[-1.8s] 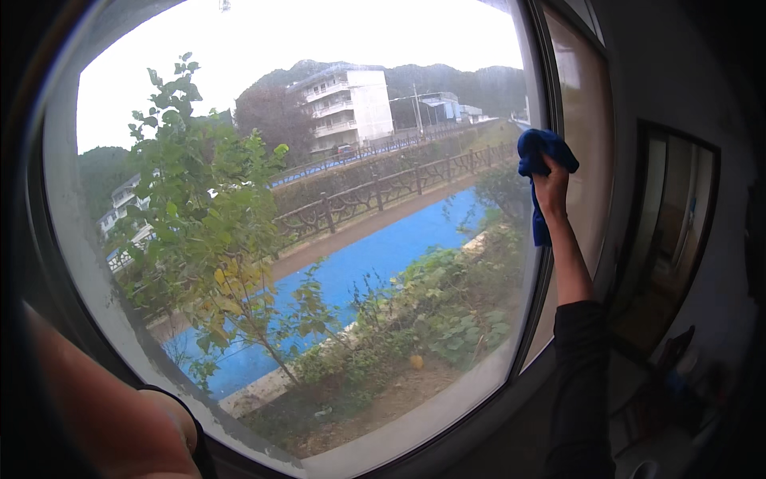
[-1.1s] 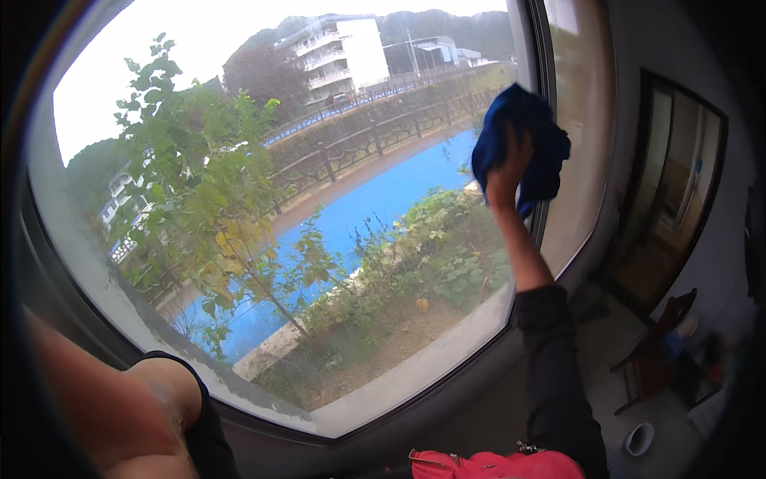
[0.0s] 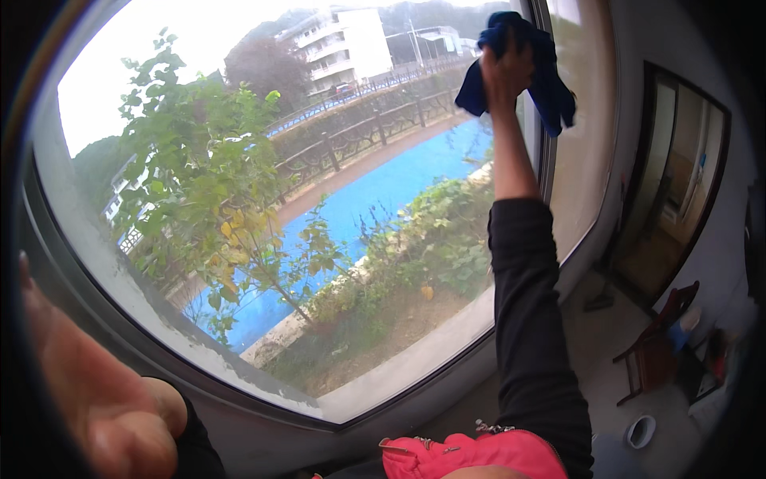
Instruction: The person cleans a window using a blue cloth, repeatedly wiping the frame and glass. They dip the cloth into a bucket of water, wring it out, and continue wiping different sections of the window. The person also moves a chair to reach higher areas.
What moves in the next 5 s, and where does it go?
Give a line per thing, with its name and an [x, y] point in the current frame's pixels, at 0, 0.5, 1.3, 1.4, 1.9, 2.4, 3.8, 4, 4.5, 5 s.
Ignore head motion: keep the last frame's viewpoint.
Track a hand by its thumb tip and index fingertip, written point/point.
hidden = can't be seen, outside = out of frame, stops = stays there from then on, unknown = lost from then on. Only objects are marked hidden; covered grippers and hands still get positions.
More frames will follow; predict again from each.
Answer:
blue cleaning cloth: [521, 62] outside outside outside [164, 168] [274, 387] [481, 330] [459, 215] [517, 288] [432, 376]
right hand: [471, 46]/[482, 20] [449, 23]/[468, 3] outside outside [125, 227]/[104, 192] [304, 353]/[273, 353] [475, 310]/[492, 309] [432, 230]/[461, 206] [508, 281]/[524, 273] [411, 381]/[432, 375]

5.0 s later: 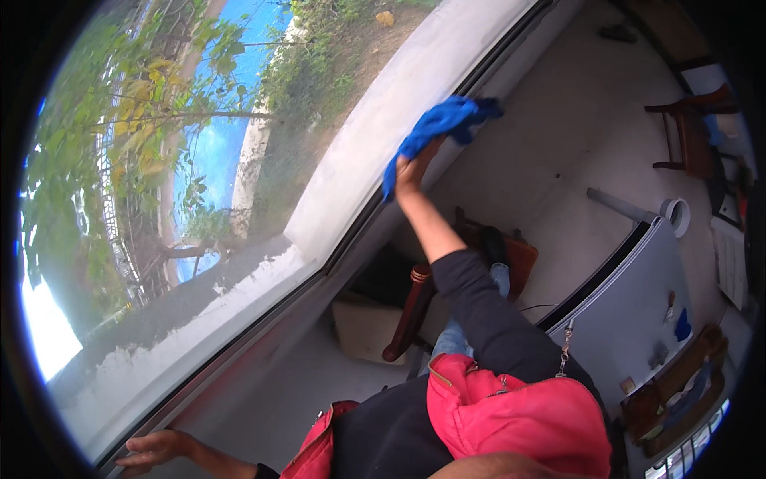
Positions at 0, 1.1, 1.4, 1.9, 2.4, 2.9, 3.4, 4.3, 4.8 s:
blue cleaning cloth: [433, 129] [332, 261] [227, 355] hidden hidden hidden hidden hidden hidden
left hand: [127, 441]/[115, 454] [134, 422]/[114, 447] [154, 450]/[135, 471] [160, 468]/outside [111, 405]/[97, 430] [106, 385]/[116, 414] [111, 401]/[117, 432] [131, 398]/[132, 435] [128, 367]/[128, 402]
right hand: [399, 149]/[432, 126] [325, 242]/[328, 238] [230, 366]/[210, 345] unknown

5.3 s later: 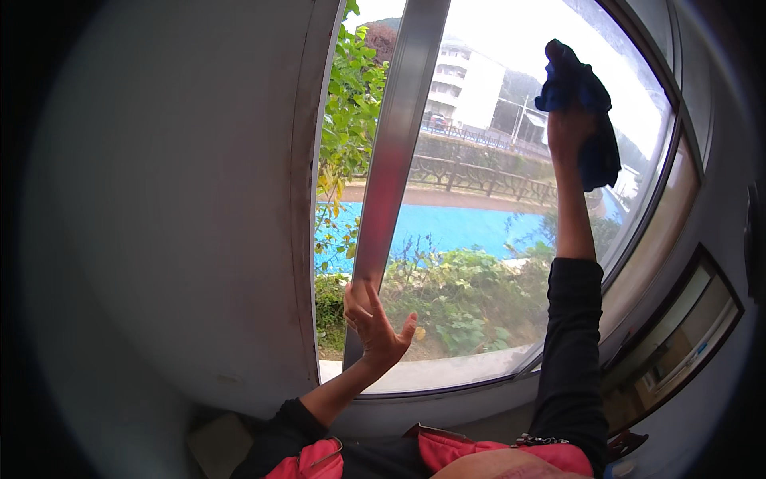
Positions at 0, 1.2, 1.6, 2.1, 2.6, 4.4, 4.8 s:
blue cleaning cloth: [580, 105] [401, 264] [389, 324] [472, 320] [532, 314] hidden outside
metal-framed sliding window pane: [515, 192] [444, 299] [434, 289] [530, 295] [582, 292] [583, 310] [583, 310]
left hand: [411, 315]/[366, 283] [318, 285]/[288, 248] [350, 264]/[357, 259] [328, 286]/[329, 288] [320, 287]/[322, 281] [378, 208]/[355, 136] [485, 286]/[488, 229]
right hand: [543, 93]/[557, 77] [388, 216]/[393, 210] [390, 310]/[393, 306] [494, 314]/[483, 312] [549, 306]/[544, 305] [482, 438]/[483, 434] [468, 476]/[468, 471]

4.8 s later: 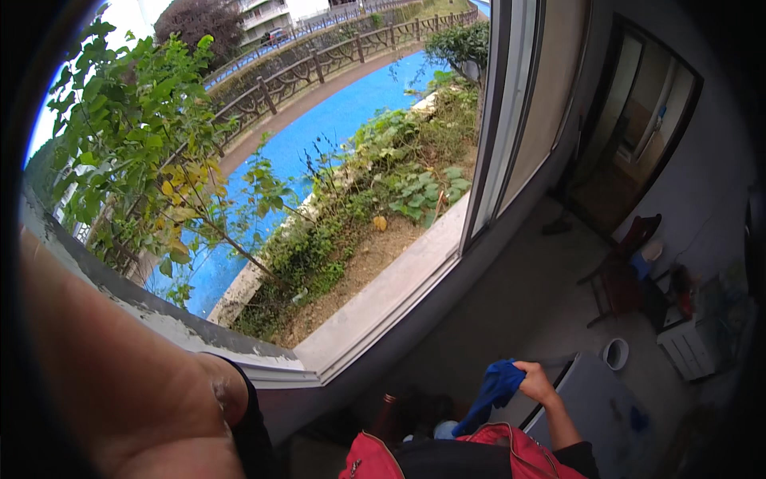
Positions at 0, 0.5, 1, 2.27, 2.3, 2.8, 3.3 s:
blue cleaning cloth: [494, 389] [594, 311] [665, 277] [556, 352] [554, 349] [547, 246] [544, 200]
right hand: [506, 377]/[503, 370] [647, 321]/[642, 295] [686, 289]/[667, 263] [570, 320]/[562, 334] [564, 318]/[560, 330] [559, 227]/[547, 222] [537, 197]/[540, 184]

